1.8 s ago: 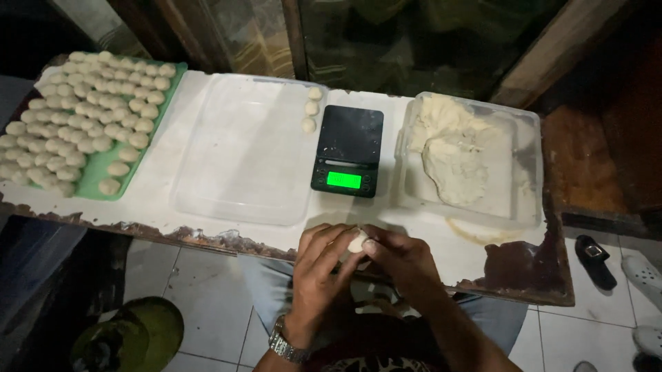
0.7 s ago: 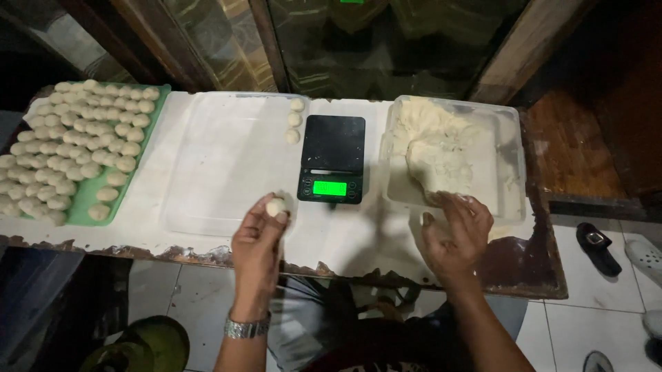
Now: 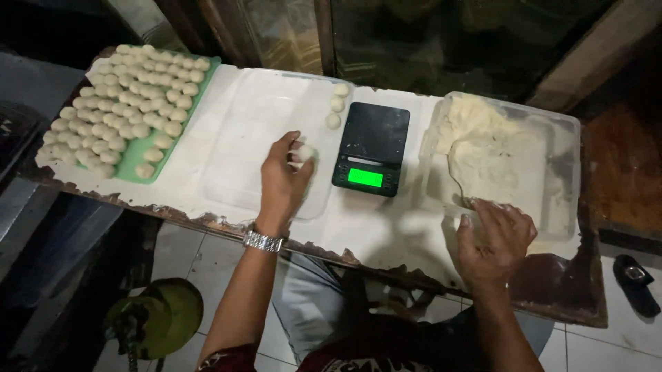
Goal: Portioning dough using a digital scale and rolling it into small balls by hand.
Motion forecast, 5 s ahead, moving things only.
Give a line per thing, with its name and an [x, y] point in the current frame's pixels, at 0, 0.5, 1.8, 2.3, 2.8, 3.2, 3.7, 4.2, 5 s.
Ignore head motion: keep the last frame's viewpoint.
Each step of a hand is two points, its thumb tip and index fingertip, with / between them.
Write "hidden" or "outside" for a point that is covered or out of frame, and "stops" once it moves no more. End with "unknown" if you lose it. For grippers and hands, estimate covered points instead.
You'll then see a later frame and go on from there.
small dough ball: [305, 153] [329, 134] [335, 137] stops
small dough ball: hidden hidden hidden hidden hidden hidden [523, 166] [530, 180] [555, 185]
left hand: [310, 158]/[297, 132] [331, 139]/[327, 123] [473, 231]/[483, 213] [476, 223]/[479, 220] [473, 226]/[475, 223] [476, 227]/[479, 223] [494, 208]/[496, 186] [512, 172]/[516, 169] [500, 166]/[500, 129]
right hand: [466, 213]/[472, 202] [466, 215]/[472, 205] [533, 198]/[534, 178] [510, 198]/[511, 184] [498, 197]/[520, 167] [503, 186]/[510, 180] [520, 172]/[526, 155] [527, 180]/[538, 167] [554, 192]/[564, 174]

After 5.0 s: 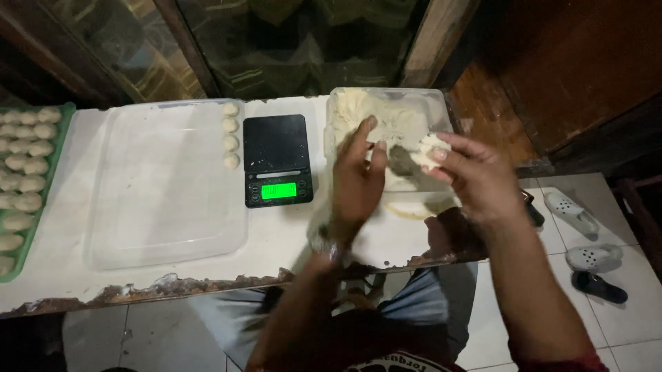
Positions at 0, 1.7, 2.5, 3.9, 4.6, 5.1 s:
small dough ball: [432, 151] hidden [347, 223] [364, 195] hidden hidden
left hand: [384, 148]/[375, 115] [362, 231]/[370, 218] [335, 198]/[353, 197] [354, 173]/[373, 159] [356, 218]/[347, 196] [340, 229]/[320, 207]
right hand: [432, 158]/[437, 140] [349, 214]/[350, 153] [400, 180]/[409, 171] [376, 217]/[369, 182] [334, 217]/[349, 186] [309, 252]/[301, 193]

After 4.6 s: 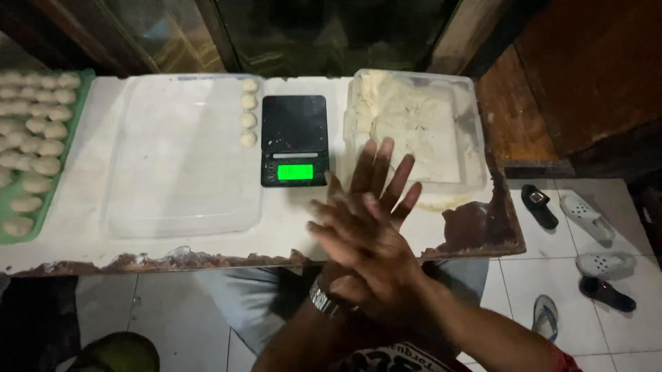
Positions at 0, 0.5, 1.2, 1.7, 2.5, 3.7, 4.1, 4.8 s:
small dough ball: hidden hidden hidden hidden [320, 234] [310, 221] [292, 155] [290, 125]
left hand: [372, 204]/[364, 180] [356, 213]/[336, 189] [348, 237]/[333, 176] [359, 254]/[361, 235] [296, 203]/[321, 227] [320, 229]/[302, 214] [300, 163]/[291, 146] [292, 129]/[279, 117]
right hand: [353, 200]/[371, 169] [325, 234]/[321, 172] [343, 222]/[337, 170] [332, 246]/[320, 203] [331, 210]/[354, 150] [333, 211]/[314, 205] [369, 201]/[370, 190] [385, 203]/[383, 200]

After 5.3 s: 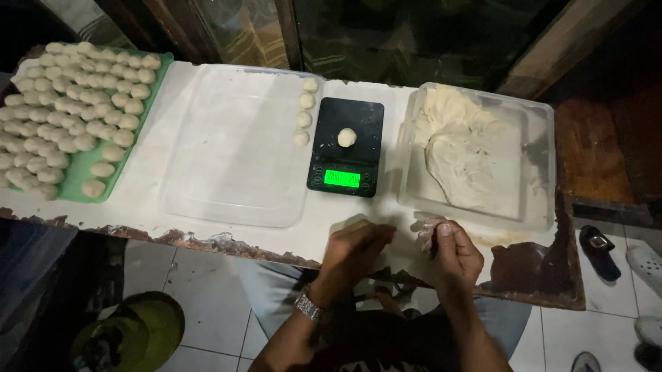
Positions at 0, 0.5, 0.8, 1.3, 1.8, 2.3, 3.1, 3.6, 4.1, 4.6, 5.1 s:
small dough ball: [346, 137] [346, 137] [346, 137] [346, 137] [346, 137] [349, 137] [348, 140] [346, 138] [372, 199] [371, 214] [344, 197]
left hand: [389, 236]/[390, 234] [392, 231]/[391, 231] [392, 236]/[393, 236] [348, 207]/[355, 208] [340, 150]/[338, 128] [349, 149]/[342, 122] [349, 150]/[346, 131] [351, 146]/[349, 128] [378, 212]/[370, 186] [387, 224]/[381, 206] [339, 189]/[359, 176]
right hand: [444, 226]/[427, 235] [444, 223]/[427, 229] [442, 226]/[428, 243] [444, 226]/[428, 255] [441, 224]/[428, 252] [445, 224]/[431, 253] [441, 228]/[428, 256] [433, 229]/[422, 245] [391, 213]/[394, 194] [389, 221]/[396, 219] [436, 221]/[438, 221]

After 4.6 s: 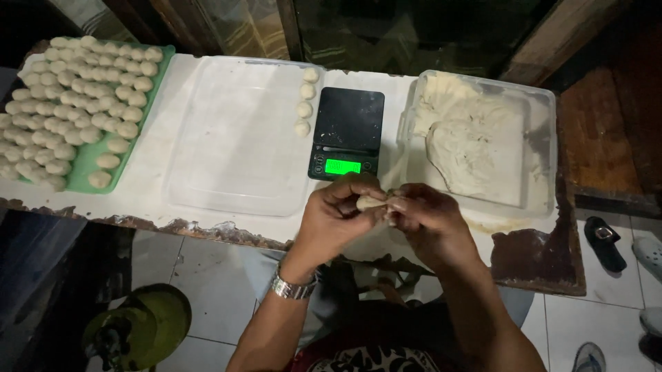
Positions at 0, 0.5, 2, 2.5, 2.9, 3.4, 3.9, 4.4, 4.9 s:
small dough ball: [370, 203] [344, 186] [356, 123] stops
small pinch of dough: hidden [420, 205] [482, 136] [478, 141] [492, 138] hidden hidden hidden [430, 135]
left hand: [386, 211]/[380, 194] [339, 179]/[359, 165] [346, 171]/[341, 160] [367, 219]/[369, 216] [371, 219]/[373, 215] [371, 219]/[372, 215] [369, 215]/[375, 213] [368, 218]/[370, 216] [370, 221]/[369, 217]
right hand: [388, 209]/[395, 207] [436, 209]/[437, 209] [487, 143]/[486, 127] [475, 146]/[478, 145] [493, 142]/[492, 136] [468, 152]/[489, 138] [470, 164]/[469, 159] [474, 153]/[481, 149] [442, 136]/[441, 127]

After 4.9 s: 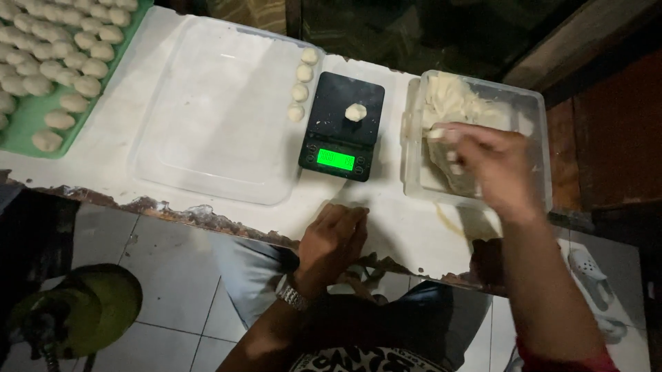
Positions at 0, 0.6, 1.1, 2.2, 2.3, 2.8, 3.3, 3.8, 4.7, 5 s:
small dough ball: [356, 113] [354, 112] [356, 110] [356, 110] [359, 109] [399, 176] [401, 225] [391, 233] [392, 216] [372, 213]
left hand: [364, 216]/[364, 212] [365, 218]/[361, 205] [368, 217]/[364, 206] [370, 123]/[351, 97] [372, 118]/[351, 100] [399, 182]/[393, 164] [405, 228]/[387, 221] [392, 219]/[396, 216] [386, 226]/[384, 217] [371, 218]/[378, 218]
right hand: [449, 137]/[447, 128] [367, 110]/[360, 107] [394, 107]/[393, 98] [424, 196]/[430, 188] [420, 210]/[421, 202] [420, 203]/[429, 176] [413, 234]/[413, 220] [401, 236]/[405, 231] [405, 229]/[414, 213] [382, 242]/[388, 219]

